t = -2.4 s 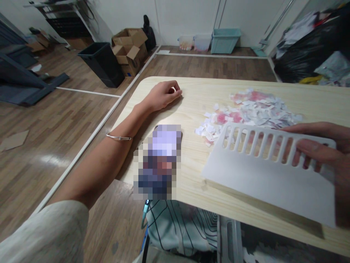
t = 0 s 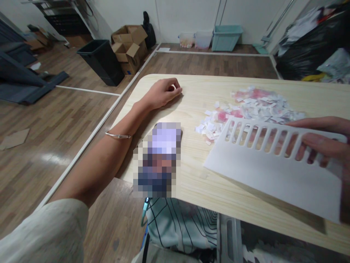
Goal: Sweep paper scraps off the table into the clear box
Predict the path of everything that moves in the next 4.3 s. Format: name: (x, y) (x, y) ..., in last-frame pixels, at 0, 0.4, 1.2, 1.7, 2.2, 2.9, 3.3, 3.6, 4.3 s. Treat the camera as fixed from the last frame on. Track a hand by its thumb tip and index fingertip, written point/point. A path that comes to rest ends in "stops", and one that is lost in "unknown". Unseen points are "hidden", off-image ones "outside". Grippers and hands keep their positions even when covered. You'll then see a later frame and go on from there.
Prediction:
white slotted plastic scraper: (276, 164) (272, 166) (274, 176) (267, 178) (266, 179) (265, 181) (251, 168) (246, 166) (242, 175)
right hand: (283, 134)/(286, 130) (281, 134)/(277, 128) (278, 142)/(284, 136) (276, 147)/(268, 140) unknown

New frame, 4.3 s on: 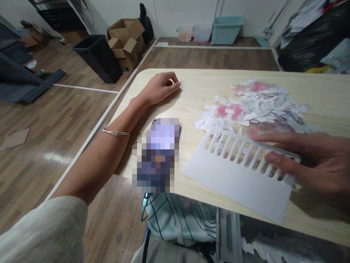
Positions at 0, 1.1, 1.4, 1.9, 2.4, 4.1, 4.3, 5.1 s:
white slotted plastic scraper: (242, 170) (244, 184) (244, 184) (244, 180) (255, 178) (302, 157) (308, 120) (338, 84)
right hand: (263, 151)/(250, 139) (261, 162)/(250, 153) (256, 160)/(251, 152) (259, 157)/(256, 146) (269, 152)/(264, 140) (347, 102)/(298, 87) (340, 107)/(283, 96) (310, 129)/(317, 109)

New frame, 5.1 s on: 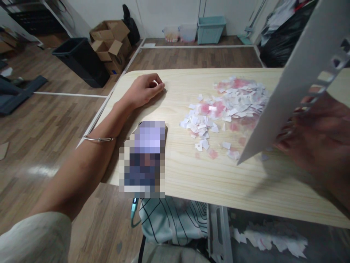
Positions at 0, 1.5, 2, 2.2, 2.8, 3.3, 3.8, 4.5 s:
white slotted plastic scraper: (298, 77) (272, 104) (264, 111) (257, 116) (253, 130) (245, 134) (252, 130) (269, 117)
right hand: (280, 119)/(284, 100) (283, 127)/(281, 116) (283, 128)/(279, 115) (282, 128)/(274, 113) (268, 130)/(273, 119) (272, 131)/(275, 124) (271, 117)/(276, 96) (282, 88)/(275, 78)

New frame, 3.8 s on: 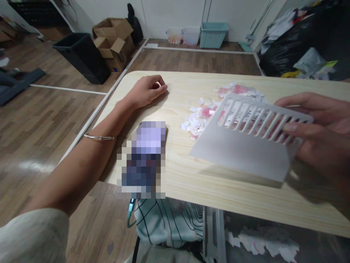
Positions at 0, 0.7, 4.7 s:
white slotted plastic scraper: (250, 136) (267, 124) (313, 130)
small white paper scrap: (231, 159) (231, 159) (246, 153)
left hand: (165, 88)/(161, 91) (165, 87)/(162, 92) (163, 84)/(156, 95)
right hand: (269, 125)/(274, 105) (280, 97)/(274, 87) (324, 91)/(317, 105)

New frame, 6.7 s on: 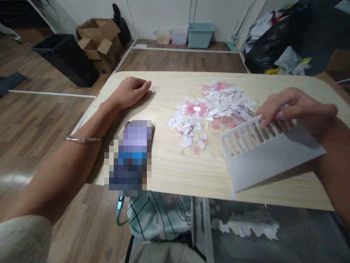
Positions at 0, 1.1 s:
white slotted plastic scraper: (269, 151) (257, 133)
right hand: (263, 112)/(264, 118) (262, 96)/(258, 106)

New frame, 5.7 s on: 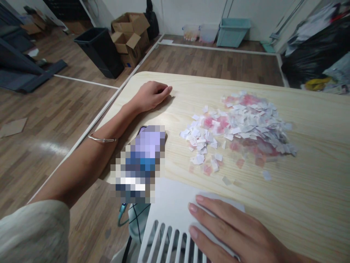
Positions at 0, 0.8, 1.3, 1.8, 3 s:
white slotted plastic scraper: (189, 223) (226, 205) (229, 223) (224, 210) outside
left hand: (171, 88)/(163, 99) (171, 88)/(160, 99) (171, 87)/(161, 98) (176, 79)/(160, 93) (158, 60)/(139, 79)
right hand: (206, 252)/(192, 231) (234, 207)/(225, 213) (222, 222)/(216, 230) (222, 211)/(221, 226) outside

